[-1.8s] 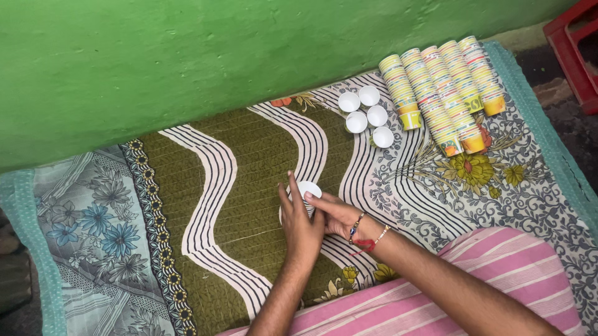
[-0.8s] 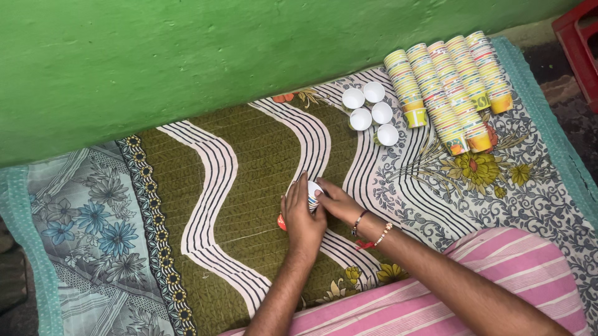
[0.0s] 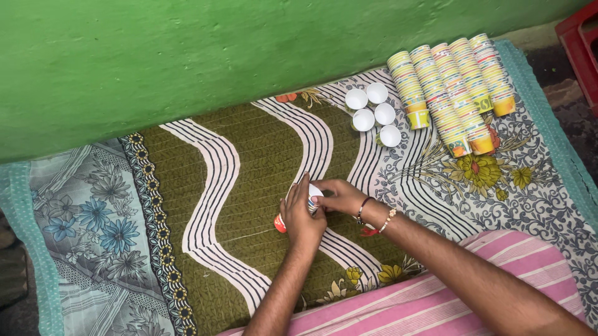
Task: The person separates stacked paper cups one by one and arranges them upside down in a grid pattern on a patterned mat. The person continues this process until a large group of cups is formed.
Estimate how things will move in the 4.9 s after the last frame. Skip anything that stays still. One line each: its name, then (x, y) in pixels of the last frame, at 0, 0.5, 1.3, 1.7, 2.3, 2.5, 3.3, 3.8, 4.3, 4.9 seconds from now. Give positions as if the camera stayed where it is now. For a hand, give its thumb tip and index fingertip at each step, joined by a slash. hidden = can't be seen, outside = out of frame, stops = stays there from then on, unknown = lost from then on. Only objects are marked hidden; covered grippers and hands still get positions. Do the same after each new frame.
paper cup with orange-green print: (316, 193) (351, 153) (371, 141) stops
paper cup with blue print: hidden hidden hidden hidden hidden hidden hidden (314, 193) (397, 139) (398, 154)
left hand: (317, 206)/(305, 176) (315, 201)/(295, 174) (311, 199)/(282, 177) (310, 198)/(281, 178) (308, 201)/(276, 179) (311, 201)/(281, 178) (305, 206)/(293, 180) (315, 209)/(301, 180) (320, 205)/(299, 179) (317, 200)/(293, 176)
right hand: (314, 201)/(309, 185) (349, 164)/(354, 142) (367, 154)/(375, 126) (376, 146)/(382, 124) (379, 154)/(372, 147) (379, 153)/(372, 146) (302, 204)/(305, 174) (312, 204)/(310, 179) (388, 148)/(405, 121) (390, 163)/(405, 143)

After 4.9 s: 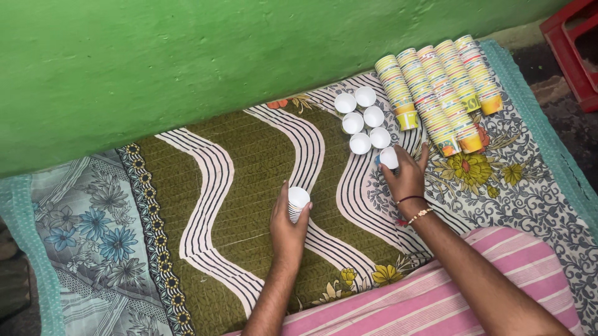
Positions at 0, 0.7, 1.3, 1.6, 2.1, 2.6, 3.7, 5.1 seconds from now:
paper cup with orange-green print: hidden hidden hidden hidden (308, 197) (330, 175) (369, 165) (369, 163)
right hand: (382, 167)/(394, 147) (380, 167)/(396, 145) (319, 196)/(320, 170) (299, 208)/(301, 182) (306, 209)/(301, 186) (329, 185)/(332, 158) (365, 178)/(369, 152) (305, 207)/(303, 189)

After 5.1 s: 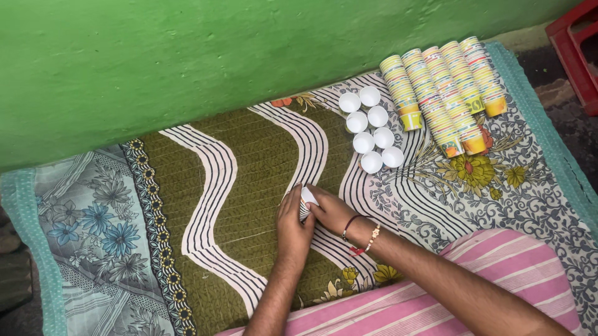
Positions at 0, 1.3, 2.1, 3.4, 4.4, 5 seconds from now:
short stack of paper cups: (305, 203) (289, 201) (275, 187) (280, 185) (287, 184) (293, 189)
paper cup with yellow-orange print: (309, 195) (346, 167) (347, 141) (330, 111) stops
left hand: (310, 213)/(299, 185) (300, 207)/(277, 184) (286, 191)/(265, 169) (290, 192)/(271, 171) (297, 191)/(277, 168) (298, 202)/(285, 172)
right hand: (308, 204)/(306, 186) (346, 176)/(349, 154) (346, 151)/(351, 125) (333, 125)/(329, 99) (306, 175)/(303, 160) (296, 192)/(299, 170)

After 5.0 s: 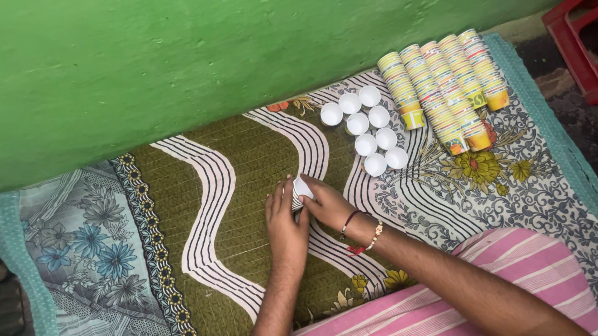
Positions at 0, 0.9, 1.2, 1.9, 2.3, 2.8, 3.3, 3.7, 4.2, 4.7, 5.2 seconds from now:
printed paper cup, white inside: (303, 188) (344, 134) (343, 134) stops
printed paper cup, white inside: hidden hidden hidden hidden hidden (309, 191) (310, 191) (341, 166) (336, 162) (335, 161) (340, 158)
right hand: (300, 198)/(301, 175) (344, 147)/(349, 119) (344, 147)/(346, 119) (344, 148)/(341, 132) (336, 171)/(328, 163) (307, 205)/(305, 182) (312, 202)/(313, 179) (337, 177)/(348, 155) (344, 172)/(347, 155) (335, 195)/(325, 176) (337, 187)/(326, 168)

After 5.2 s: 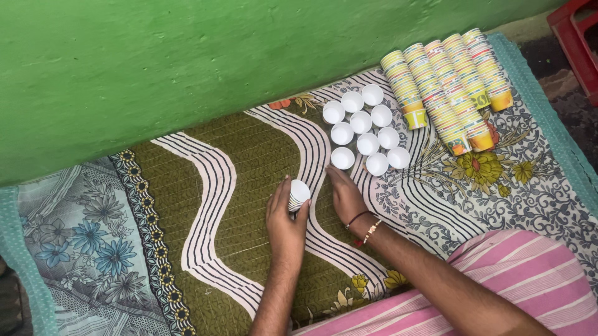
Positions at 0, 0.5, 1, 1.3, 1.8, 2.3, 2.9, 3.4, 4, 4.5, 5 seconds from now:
short stack of paper cups: (298, 195) (297, 196) (297, 198) (301, 206) (301, 207) (303, 200) (308, 201) (309, 203) (301, 199) stops
paper cup with yellow print: hidden hidden hidden hidden hidden hidden (313, 197) (313, 198) (346, 173) (353, 178) (353, 175)
left hand: (309, 203)/(289, 179) (308, 203)/(289, 179) (309, 207)/(286, 183) (313, 214)/(291, 187) (311, 215)/(288, 193) (312, 212)/(295, 186) (313, 218)/(298, 185) (313, 213)/(299, 185) (310, 208)/(292, 184) stops
right hand: (337, 186)/(327, 167) (346, 182)/(337, 166) (340, 180)/(336, 171) (338, 177)/(333, 169) (321, 196)/(313, 188) (311, 196)/(305, 183) (311, 211)/(304, 181) (312, 208)/(306, 181) (346, 185)/(349, 156) (352, 189)/(352, 161) (346, 207)/(333, 188)

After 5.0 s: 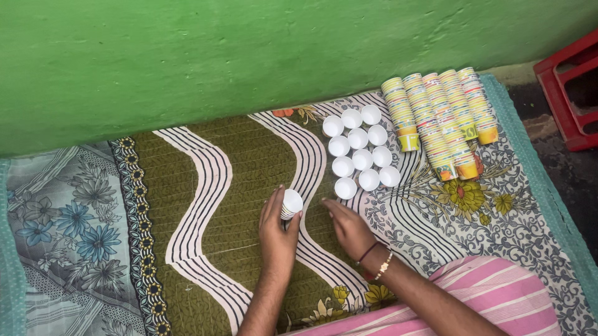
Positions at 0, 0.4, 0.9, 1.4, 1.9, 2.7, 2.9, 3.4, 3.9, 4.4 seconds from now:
paper cup with green print: hidden hidden hidden (302, 200) (305, 202) (311, 185) (316, 168) (313, 151) stops
right hand: (335, 219)/(325, 200) (336, 212)/(326, 194) (328, 202)/(322, 193) (299, 212)/(303, 186) (303, 213)/(304, 190) (312, 196)/(319, 171) (315, 181)/(321, 155) (312, 164)/(314, 137) (309, 181)/(303, 170) (310, 174)/(303, 161)

